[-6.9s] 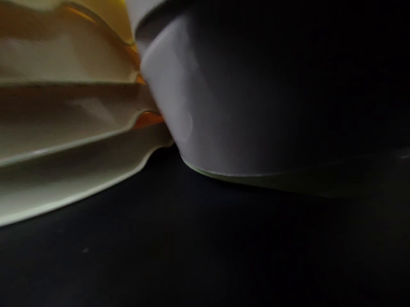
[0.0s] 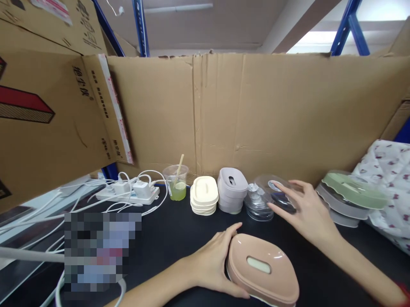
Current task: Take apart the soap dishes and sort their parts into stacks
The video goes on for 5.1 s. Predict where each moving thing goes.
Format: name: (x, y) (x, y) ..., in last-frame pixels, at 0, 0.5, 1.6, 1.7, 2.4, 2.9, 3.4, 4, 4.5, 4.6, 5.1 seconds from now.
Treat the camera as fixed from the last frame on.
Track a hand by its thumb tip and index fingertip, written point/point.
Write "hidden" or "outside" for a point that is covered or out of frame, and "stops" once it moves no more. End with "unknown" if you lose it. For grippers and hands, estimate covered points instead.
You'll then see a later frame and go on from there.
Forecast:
clear soap dish lid: (276, 190) (259, 191) (262, 191) (262, 191) (262, 191) (262, 191) (262, 191) (262, 191) hidden hidden hidden
pink soap dish body: (263, 269) (258, 260) (232, 176) (229, 176) (234, 180) stops
cream soap dish tray: (259, 265) (254, 255) (256, 272) (254, 246) (204, 182) stops
clear soap dish lid: (309, 199) (309, 199) (309, 199) (309, 199) (309, 199) (309, 199) (309, 210) (270, 269) (262, 189) (262, 189) (261, 193)
pink soap dish body: (308, 207) (308, 207) (308, 207) (308, 207) (308, 207) (308, 207) (306, 216) (267, 287) (268, 288) (268, 288) (249, 255)
cream soap dish tray: hidden hidden hidden hidden hidden hidden hidden (266, 279) (266, 282) (266, 282) (249, 255)
left hand: outside/(241, 224) (246, 283)/(235, 221) (242, 289)/(246, 249) (232, 258)/(238, 235) (192, 183)/(194, 175) (197, 192)/(190, 183) (238, 250)/(248, 233) outside/(246, 231) outside/(247, 236) outside/(247, 238) (240, 285)/(233, 227)
right hand: (271, 203)/(272, 186) (250, 223)/(249, 192) (221, 172)/(237, 176) (226, 177)/(229, 177) (206, 201)/(187, 193) (237, 190)/(228, 183) (298, 230)/(292, 213) (276, 305)/(251, 258) (249, 200)/(250, 179) (247, 205)/(250, 178) (271, 306)/(242, 244)

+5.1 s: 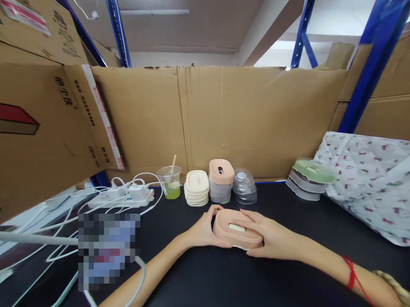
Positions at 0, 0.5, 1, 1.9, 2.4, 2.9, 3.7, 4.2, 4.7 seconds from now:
pink soap dish body: (238, 229) (239, 233) (230, 148) (222, 163) stops
cream soap dish tray: (237, 228) (242, 253) (241, 241) (234, 205) (210, 177) (195, 175) (200, 177) stops
left hand: (231, 249)/(224, 211) (228, 261)/(226, 204) (228, 262)/(236, 219) (225, 215)/(226, 216) (192, 181)/(195, 185) (179, 183)/(181, 176) (201, 199)/(207, 188) (226, 227)/(236, 223) (220, 217)/(229, 215)
right hand: (255, 261)/(232, 223) (249, 255)/(230, 224) (221, 159)/(228, 154) (216, 160)/(222, 157) (220, 173)/(213, 171) (198, 184)/(192, 181) (256, 145)/(256, 142) (308, 170)/(323, 164) unknown

